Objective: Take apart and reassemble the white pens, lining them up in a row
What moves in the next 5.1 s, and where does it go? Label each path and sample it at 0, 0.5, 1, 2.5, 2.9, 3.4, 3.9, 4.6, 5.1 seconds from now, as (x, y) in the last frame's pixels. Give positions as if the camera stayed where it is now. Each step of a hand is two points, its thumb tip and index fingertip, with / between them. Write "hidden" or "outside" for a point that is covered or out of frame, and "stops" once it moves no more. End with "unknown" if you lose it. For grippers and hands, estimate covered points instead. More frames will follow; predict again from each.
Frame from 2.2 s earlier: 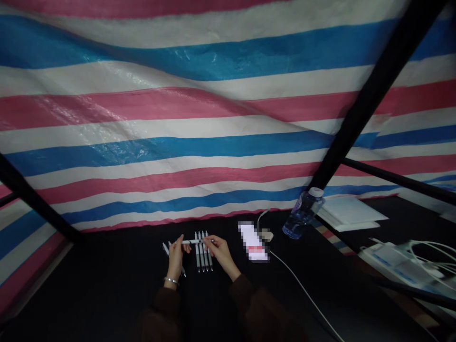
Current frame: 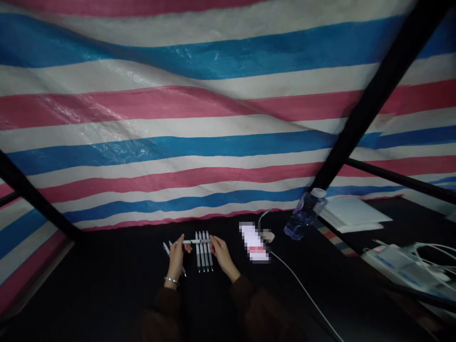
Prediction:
white pen: (197, 241) (197, 241) (197, 241) (182, 255) (183, 260) stops
left hand: (184, 235)/(187, 250) (185, 235)/(187, 250) (185, 234)/(187, 250) (165, 236)/(170, 250) (171, 240)/(168, 251) (173, 239)/(172, 244) (174, 238)/(174, 241) (170, 237)/(175, 239) (170, 238)/(174, 240)

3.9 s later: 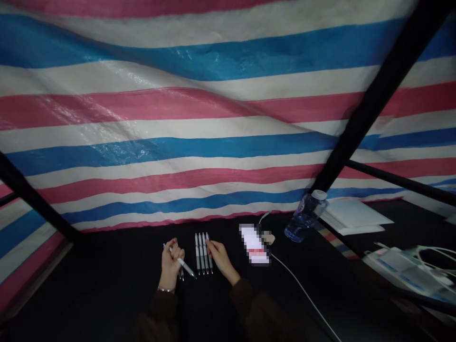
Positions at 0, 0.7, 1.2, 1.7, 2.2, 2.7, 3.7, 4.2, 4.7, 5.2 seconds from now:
white pen: (183, 264) (182, 262) (182, 263) (183, 263) (182, 257) (186, 256) (203, 247) (191, 250) (188, 244) (193, 251)
left hand: (173, 240)/(174, 243) (169, 239)/(175, 241) (169, 240)/(174, 241) (172, 241)/(172, 243) (169, 238)/(174, 240) (179, 239)/(179, 236) (202, 244)/(202, 248) (191, 244)/(190, 251) (192, 245)/(192, 247) (191, 247)/(192, 246)
right hand: (207, 240)/(209, 253) (206, 240)/(209, 253) (206, 240)/(209, 254) (206, 240)/(210, 254) (205, 241)/(210, 254) (200, 252)/(202, 257) (202, 254)/(205, 257) (209, 238)/(209, 245) (217, 234)/(215, 240) (217, 234)/(215, 240)

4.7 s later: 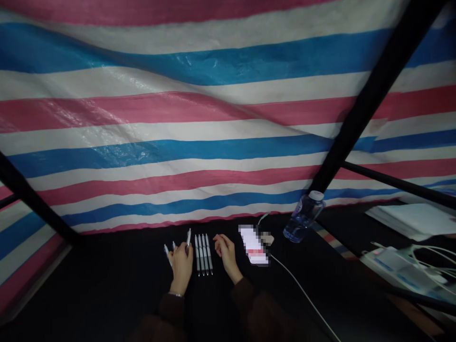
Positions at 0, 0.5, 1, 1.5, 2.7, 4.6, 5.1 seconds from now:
white pen: (188, 245) (193, 253) (194, 254) stops
left hand: (192, 247)/(192, 248) (191, 248)/(192, 247) (193, 248)/(193, 245) (194, 249)/(194, 246) (177, 254)/(175, 252) (173, 250)/(173, 244) (168, 248)/(169, 242)
right hand: (217, 235)/(214, 241) (217, 235)/(215, 241) (216, 236)/(214, 242) (211, 245)/(209, 242) (212, 246)/(211, 243) unknown

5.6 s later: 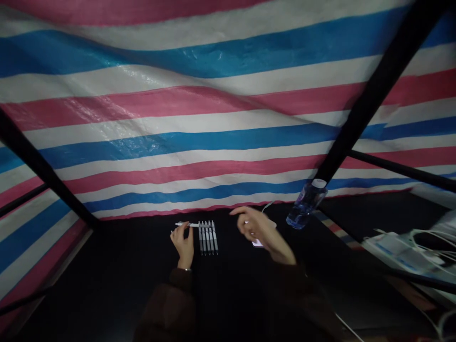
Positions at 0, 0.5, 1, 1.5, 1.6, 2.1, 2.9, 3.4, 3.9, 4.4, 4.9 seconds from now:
white pen: (192, 225) (204, 230) (209, 232) (207, 233) (206, 232) (203, 233) (202, 233) (202, 235) (203, 236) (202, 236) (198, 235)
left hand: (190, 227)/(189, 223) (198, 232)/(199, 228) (205, 236)/(207, 228) (197, 230)/(199, 240) (196, 230)/(197, 240) (192, 229)/(195, 240) (190, 229)/(192, 242) (192, 228)/(193, 244) (193, 229)/(195, 244) (193, 229)/(195, 243) (185, 228)/(187, 244)
right hand: (235, 214)/(229, 215) (214, 228)/(212, 242) (218, 224)/(223, 238) (218, 226)/(220, 235) (218, 228)/(218, 231) (218, 228)/(217, 228) (215, 233)/(214, 229) (213, 236)/(211, 232) (211, 234)/(212, 237) (210, 236)/(214, 238) (211, 232)/(220, 239)

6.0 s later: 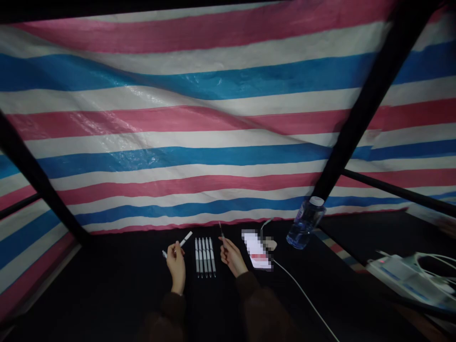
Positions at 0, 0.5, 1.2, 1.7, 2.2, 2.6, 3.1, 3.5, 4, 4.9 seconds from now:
white pen: (183, 241) (191, 249) (195, 252) (189, 249) (191, 250) (191, 250) (190, 250) (191, 250) (197, 251) (199, 251)
thin pen refill with tip: (223, 236) (212, 246) (213, 252) (212, 251) (213, 250) (214, 251) (212, 250) (212, 250) hidden hidden
left hand: (179, 243)/(181, 250) (183, 243)/(187, 252) (188, 243)/(190, 253) (181, 244)/(185, 252) (182, 244)/(185, 252) (182, 244)/(185, 253) (181, 243)/(185, 254) (182, 243)/(186, 252) (188, 243)/(190, 251) (186, 243)/(187, 256)
right hand: (223, 240)/(219, 239) (213, 249)/(212, 248) (208, 252)/(212, 256) (209, 250)/(213, 255) (210, 250)/(213, 255) (210, 250)/(212, 252) (210, 250)/(212, 250) (210, 250)/(212, 250) (210, 250)/(211, 249) (214, 246)/(214, 248)

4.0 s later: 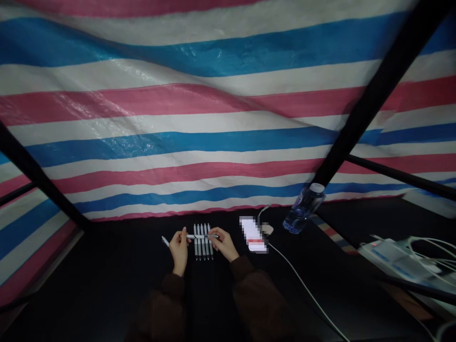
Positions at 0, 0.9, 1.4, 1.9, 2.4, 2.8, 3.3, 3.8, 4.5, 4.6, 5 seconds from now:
right hand: (208, 236)/(209, 234) (212, 232)/(211, 233) (212, 230)/(216, 240) (212, 231)/(216, 241) (212, 230)/(214, 241) (211, 230)/(214, 241) (209, 233)/(214, 242) (209, 233)/(214, 244) (208, 232)/(213, 245) (208, 234)/(214, 245) (209, 232)/(217, 247)

